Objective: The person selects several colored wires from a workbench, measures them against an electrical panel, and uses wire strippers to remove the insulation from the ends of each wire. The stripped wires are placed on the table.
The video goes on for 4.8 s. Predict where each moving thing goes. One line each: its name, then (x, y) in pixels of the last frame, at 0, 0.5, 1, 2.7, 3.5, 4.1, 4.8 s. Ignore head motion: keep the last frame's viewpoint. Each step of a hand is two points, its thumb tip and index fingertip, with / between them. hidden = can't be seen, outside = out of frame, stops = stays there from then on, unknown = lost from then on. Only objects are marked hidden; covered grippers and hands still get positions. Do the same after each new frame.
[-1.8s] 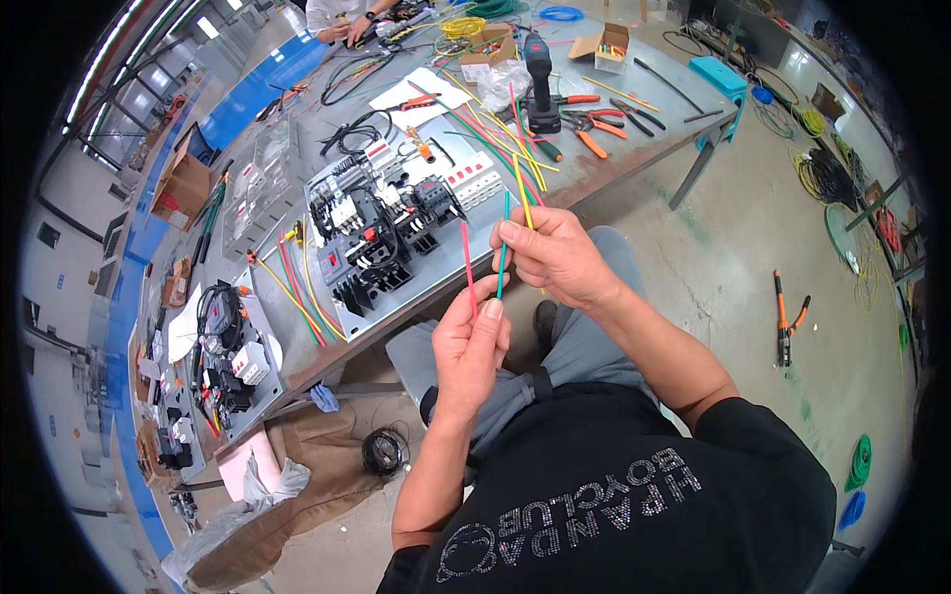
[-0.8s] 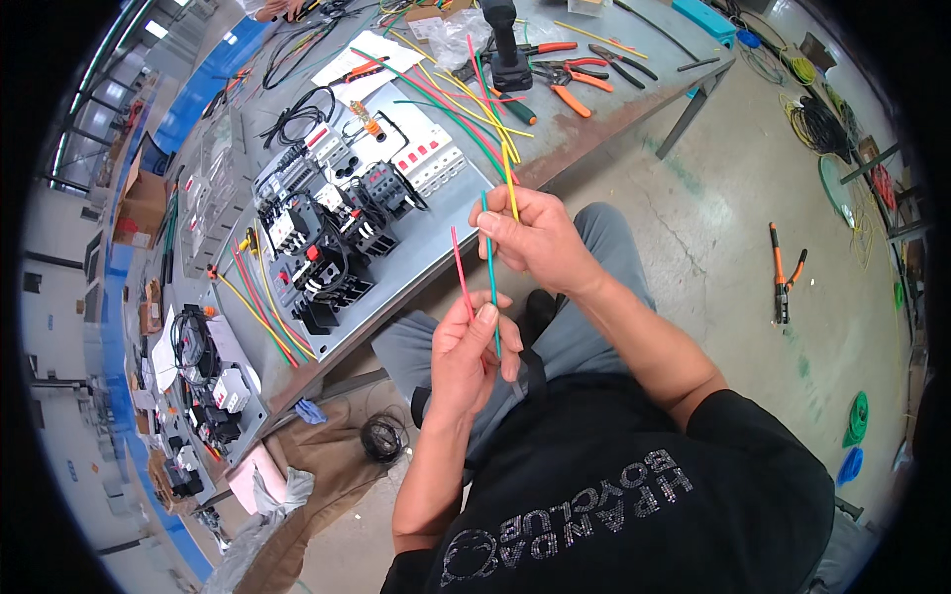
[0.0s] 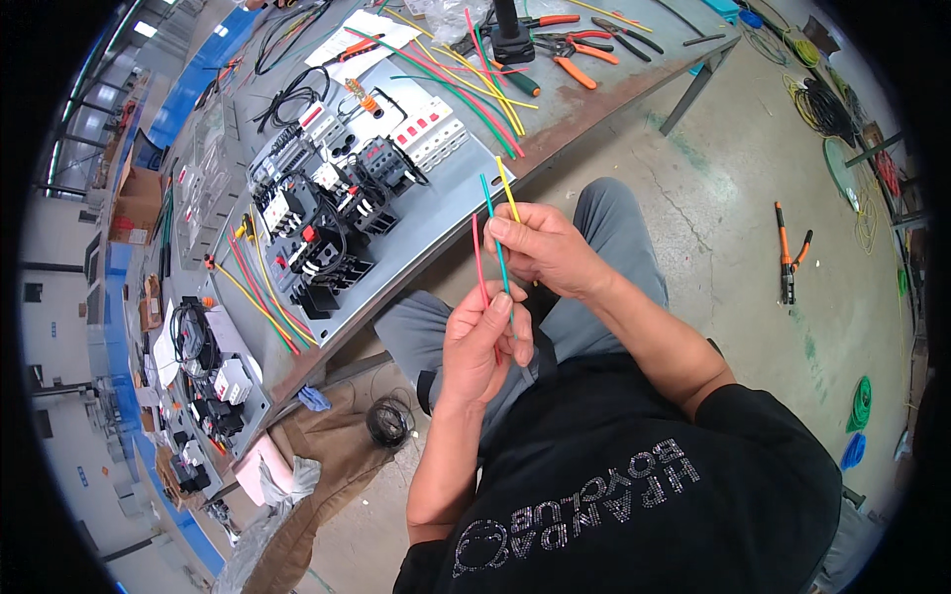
short red wire: (480, 263) (483, 253) (485, 256) (508, 274) (511, 272) (513, 273) (503, 282)
short green wire: (499, 252) (512, 248) (512, 255) (536, 239) (531, 237) (537, 239) (532, 247)
short yellow wire: (516, 214) (513, 240) (512, 248) (535, 242) (535, 259) (538, 262) (541, 273)
left hand: (498, 293)/(519, 291) (493, 283)/(510, 290) (486, 292)/(506, 305) (503, 315)/(531, 311) (516, 322)/(540, 320) (519, 330)/(538, 309) (506, 316)/(527, 316)
right hand: (496, 219)/(496, 245) (481, 262)/(486, 264) (484, 279)/(491, 279) (494, 221)/(507, 236) (500, 221)/(494, 239) (508, 232)/(497, 235) (497, 250)/(490, 257)

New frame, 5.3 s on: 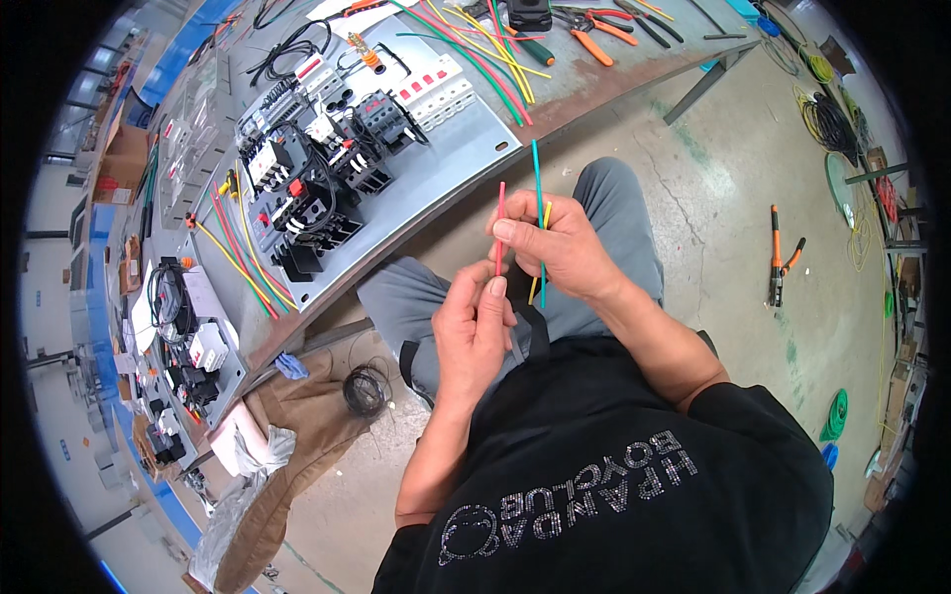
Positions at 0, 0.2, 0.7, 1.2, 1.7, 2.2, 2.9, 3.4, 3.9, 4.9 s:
short red wire: (499, 238) (502, 232) (495, 220) (504, 214) (512, 201) (592, 28) hidden hidden hidden hidden
short yellow wire: (539, 254) (541, 253) (543, 242) (549, 253) (548, 243) (609, 100) (597, 79) (581, 77) stops
long yellow wire: (250, 248) (250, 248) (250, 248) (250, 248) (250, 248) (250, 248) (250, 248) (245, 229) (308, 205) (491, 161)
left hand: (498, 280)/(503, 269) (496, 278)/(499, 267) (492, 281)/(504, 284) (497, 285)/(506, 282) (506, 265)/(516, 257) (532, 247)/(535, 228) (277, 287)/(271, 297) (260, 289)/(266, 294) (334, 328)/(356, 329) (471, 340)/(485, 354)
right hand: (502, 224)/(496, 229) (505, 218)/(498, 225) (495, 230)/(490, 231) (501, 226)/(497, 231) (511, 206)/(509, 211) (583, 33)/(581, 40) (559, 28)/(568, 16) (588, 70)/(585, 63) (377, 310)/(356, 291) (493, 55)/(485, 59)

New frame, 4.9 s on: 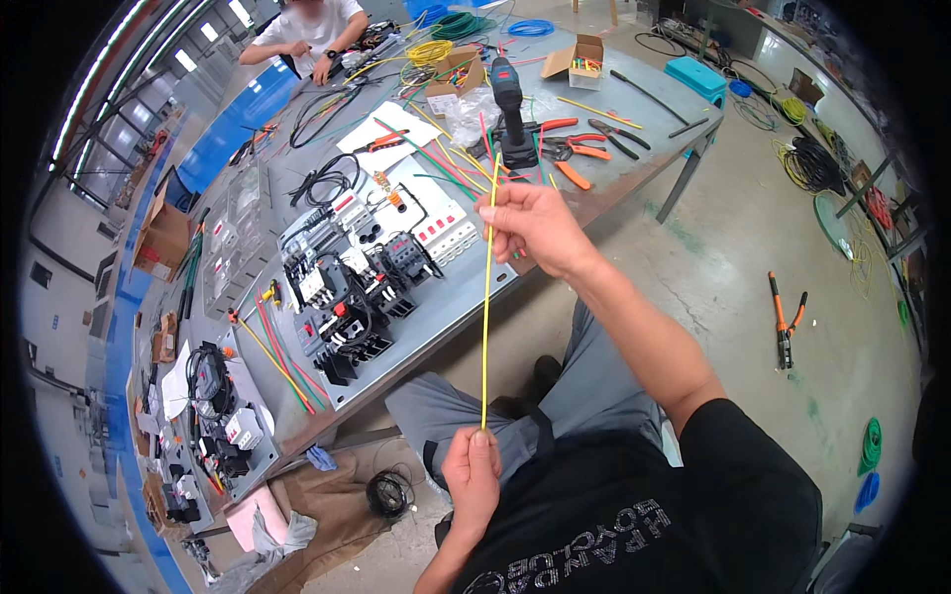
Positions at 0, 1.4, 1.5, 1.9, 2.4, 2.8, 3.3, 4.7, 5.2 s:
long yellow wire: (487, 294) (458, 267) (463, 266) (463, 267) (462, 277) (457, 272) (495, 283) (502, 327) (261, 370)
left hand: (479, 433)/(492, 444) (465, 390)/(484, 395) (467, 394)/(484, 399) (471, 396)/(488, 404) (464, 390)/(486, 396) (470, 390)/(486, 399) (484, 427)/(490, 436) (494, 459)/(490, 460) (303, 424)/(313, 434)
right hand: (484, 210)/(479, 212) (463, 369)/(455, 360) (464, 364)/(456, 355) (466, 358)/(459, 352) (464, 330)/(455, 323) (465, 361)/(454, 356) (494, 285)/(480, 292) (522, 181)/(518, 188) (506, 285)/(496, 283)

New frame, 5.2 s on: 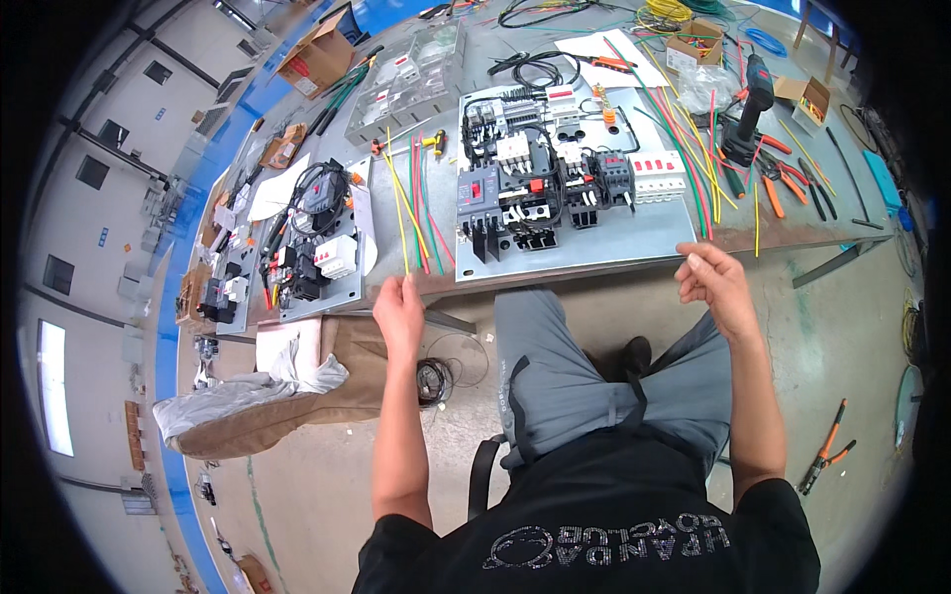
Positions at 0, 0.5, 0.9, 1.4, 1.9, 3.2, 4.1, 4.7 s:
long green wire: (416, 205) (416, 205) (413, 210) (472, 266) (656, 175) (748, 239) (738, 307) (737, 326)
left hand: (407, 280)/(411, 295) (441, 258)/(424, 267) (428, 264)/(428, 272) (455, 352)/(469, 341) (583, 349)/(590, 358) (598, 393)/(595, 399) (620, 367)/(625, 384) (623, 382)/(631, 400)
right hand: (692, 256)/(679, 249) (678, 284)/(667, 279) (655, 295)/(644, 290) (487, 329)/(480, 323) (587, 313)/(581, 297) (677, 238)/(667, 227) (709, 198)/(690, 202) (721, 194)/(698, 197)

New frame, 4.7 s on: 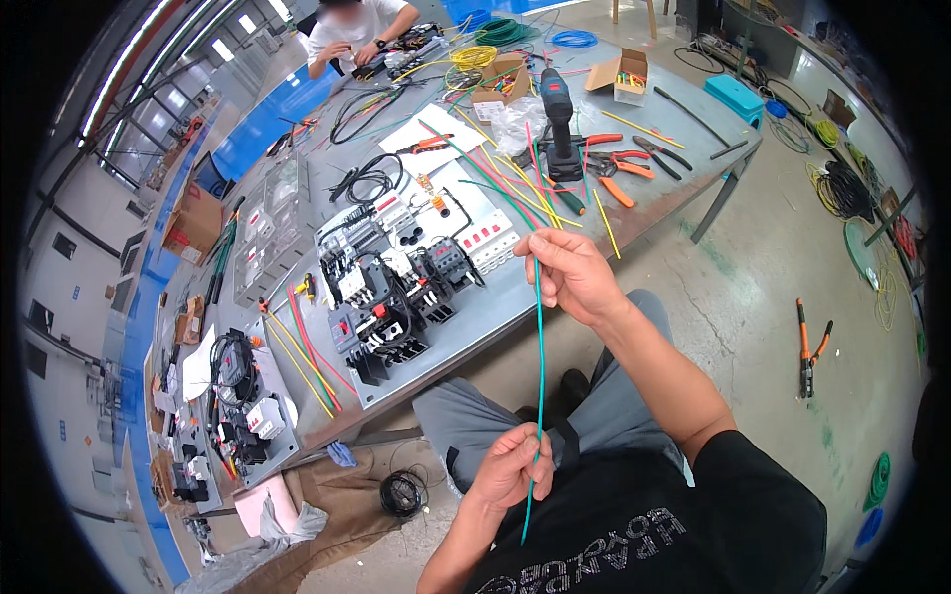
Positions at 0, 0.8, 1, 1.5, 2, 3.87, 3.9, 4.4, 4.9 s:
long green wire: (541, 386) (437, 393) (306, 397) (296, 356) (307, 381) stops
long red wire: (316, 350) (316, 350) (316, 350) (316, 350) (319, 340) (578, 305) (580, 304) (579, 303) (534, 292)
left hand: (528, 440)/(544, 450) (459, 461)/(464, 461) (338, 423)/(342, 427) (335, 374)/(324, 385) (336, 374)/(338, 388) (533, 459)/(539, 460) (533, 461)/(537, 462) (534, 461)/(534, 460) (522, 440)/(535, 442)
right hand: (538, 237)/(519, 251) (533, 249)/(515, 251) (537, 295)/(526, 299) (556, 322)/(548, 326) (550, 338)/(542, 341) (575, 214)/(564, 203) (576, 207)/(565, 198) (586, 188)/(578, 192) (533, 318)/(521, 319)

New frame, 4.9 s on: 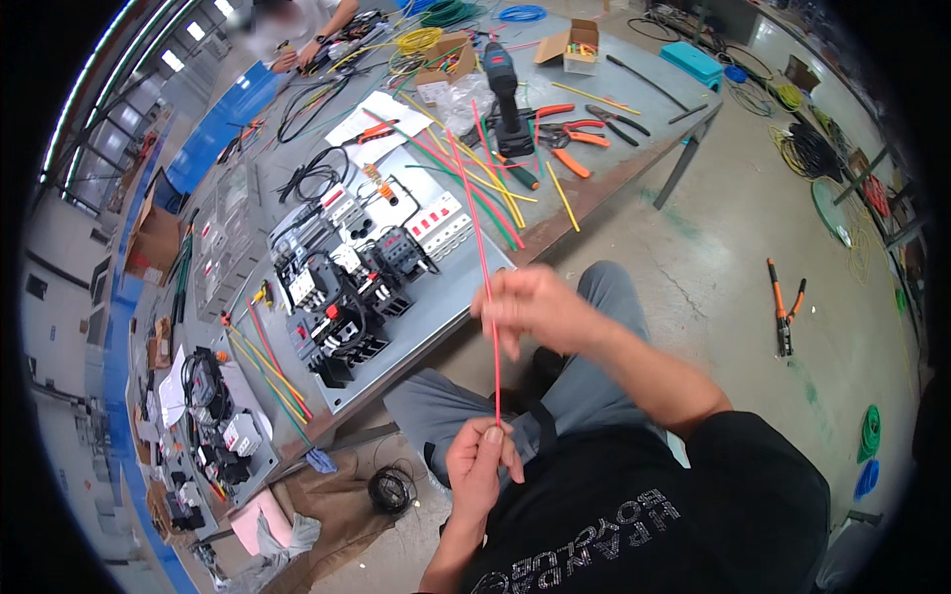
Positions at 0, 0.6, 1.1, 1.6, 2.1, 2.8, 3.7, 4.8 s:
long red wire: (486, 276) (510, 296) (515, 301) (529, 312) (455, 336) (462, 358) (230, 330) (259, 366)
long yellow wire: (495, 175) (495, 175) (495, 175) (495, 175) (495, 175) (495, 175) (495, 175) (486, 253)
left hand: (494, 431)/(508, 431) (497, 447)/(506, 448) (507, 428)/(513, 428) (510, 441)/(514, 441) (492, 427)/(499, 427) (491, 440)/(506, 446) (275, 406)/(282, 410) (501, 367)/(499, 375)
right hand: (489, 303)/(478, 306) (505, 199)/(495, 205) (517, 217)/(501, 226) (546, 179)/(529, 185) (480, 331)/(467, 341) (466, 306)/(461, 329) (513, 203)/(518, 200) (492, 313)/(495, 311)

